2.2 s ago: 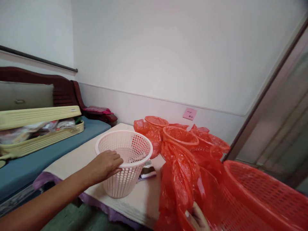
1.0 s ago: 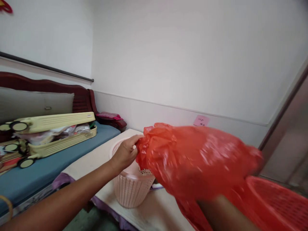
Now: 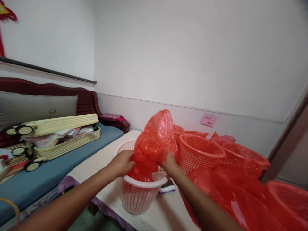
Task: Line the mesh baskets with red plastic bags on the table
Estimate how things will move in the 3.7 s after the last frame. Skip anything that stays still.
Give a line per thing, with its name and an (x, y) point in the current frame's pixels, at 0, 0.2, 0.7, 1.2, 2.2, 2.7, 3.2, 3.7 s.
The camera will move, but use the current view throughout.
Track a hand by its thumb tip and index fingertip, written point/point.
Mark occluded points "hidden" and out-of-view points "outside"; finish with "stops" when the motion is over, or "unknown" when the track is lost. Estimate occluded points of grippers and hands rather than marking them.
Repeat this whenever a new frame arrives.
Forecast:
white mesh basket: (141, 180) (141, 180) (141, 180) (141, 180) (144, 178) (145, 176) (138, 182) (137, 193)
red plastic bag: (153, 146) (144, 148) (147, 156) (144, 160) (140, 162) (138, 168) (131, 174) (136, 185)
left hand: (132, 163)/(134, 162) (132, 166)/(131, 165) (139, 155)/(142, 146) (127, 162)/(125, 165) (135, 178)/(133, 181) (141, 193)/(135, 199) (129, 206)/(122, 211) (126, 223)/outside
right hand: (156, 153)/(154, 156) (161, 153)/(161, 154) (160, 155)/(159, 156) (167, 160)/(162, 156) (160, 170)/(160, 175) (156, 167)/(154, 162) (156, 172)/(160, 184) (178, 176)/(178, 176)

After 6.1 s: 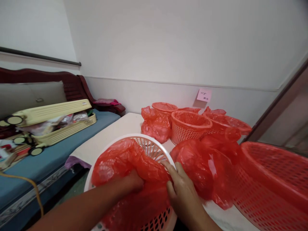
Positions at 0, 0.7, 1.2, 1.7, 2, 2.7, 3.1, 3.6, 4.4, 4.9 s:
white mesh basket: (132, 191) (135, 186) (136, 186) (137, 187) (136, 187) (149, 175) (158, 166) (159, 168) (153, 175) (153, 182)
red plastic bag: (131, 185) (133, 183) (134, 183) (134, 184) (134, 182) (147, 165) (158, 160) (162, 162) (155, 167) (154, 173)
right hand: (172, 181)/(161, 161) (175, 170)/(164, 155) (179, 173)/(167, 155) (176, 171)/(170, 169) (174, 169)/(170, 170) (182, 160)/(185, 166) (194, 162)/(199, 170) (212, 162)/(209, 158) (155, 205)/(155, 210) (146, 214)/(151, 220)

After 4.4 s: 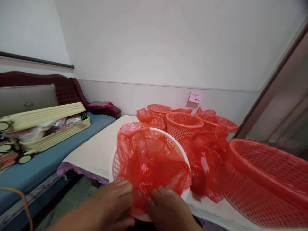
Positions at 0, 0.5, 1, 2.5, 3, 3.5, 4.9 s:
white mesh basket: (149, 175) (149, 181) (144, 182) (145, 181) (146, 180) (147, 179) (159, 181)
red plastic bag: (151, 167) (150, 173) (145, 176) (146, 188) (151, 185) (150, 176) (161, 175)
right hand: (151, 203)/(152, 209) (143, 213)/(148, 218) (143, 213)/(146, 220) (142, 216)/(144, 218) unknown

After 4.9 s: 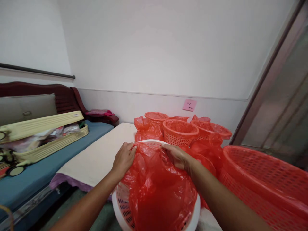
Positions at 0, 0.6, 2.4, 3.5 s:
white mesh basket: (155, 191) (156, 190) (157, 191) (160, 186)
red plastic bag: (158, 185) (157, 183) (158, 183) (159, 178)
left hand: (136, 146)/(136, 151) (136, 145)/(133, 152) (138, 145)/(137, 150) (128, 142)/(125, 149)
right hand: (161, 147)/(161, 154) (164, 141)/(164, 144) (167, 150)/(170, 153) (171, 149)/(170, 151)

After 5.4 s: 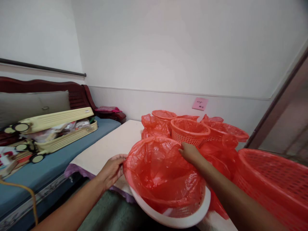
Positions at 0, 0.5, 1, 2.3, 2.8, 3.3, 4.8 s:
white mesh basket: (167, 183) (167, 180) (157, 170) (152, 170) (155, 170) (155, 171) (158, 171)
red plastic bag: (165, 172) (165, 172) (158, 159) (153, 159) (155, 159) (155, 162) (158, 160)
left hand: (129, 161)/(130, 158) (131, 173)/(132, 169) (126, 152)/(128, 152) (126, 165)/(127, 160) (125, 165)/(126, 160) (123, 167)/(124, 163) (134, 177)/(134, 174)

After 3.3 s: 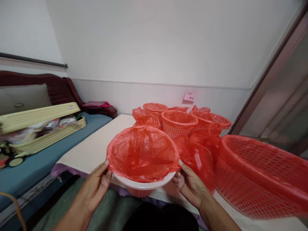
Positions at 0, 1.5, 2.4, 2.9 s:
left hand: (109, 163)/(111, 158) (121, 172)/(120, 169) (116, 163)/(118, 161) (117, 175)/(117, 170)
right hand: (177, 160)/(178, 164) (174, 169)/(172, 163) stops

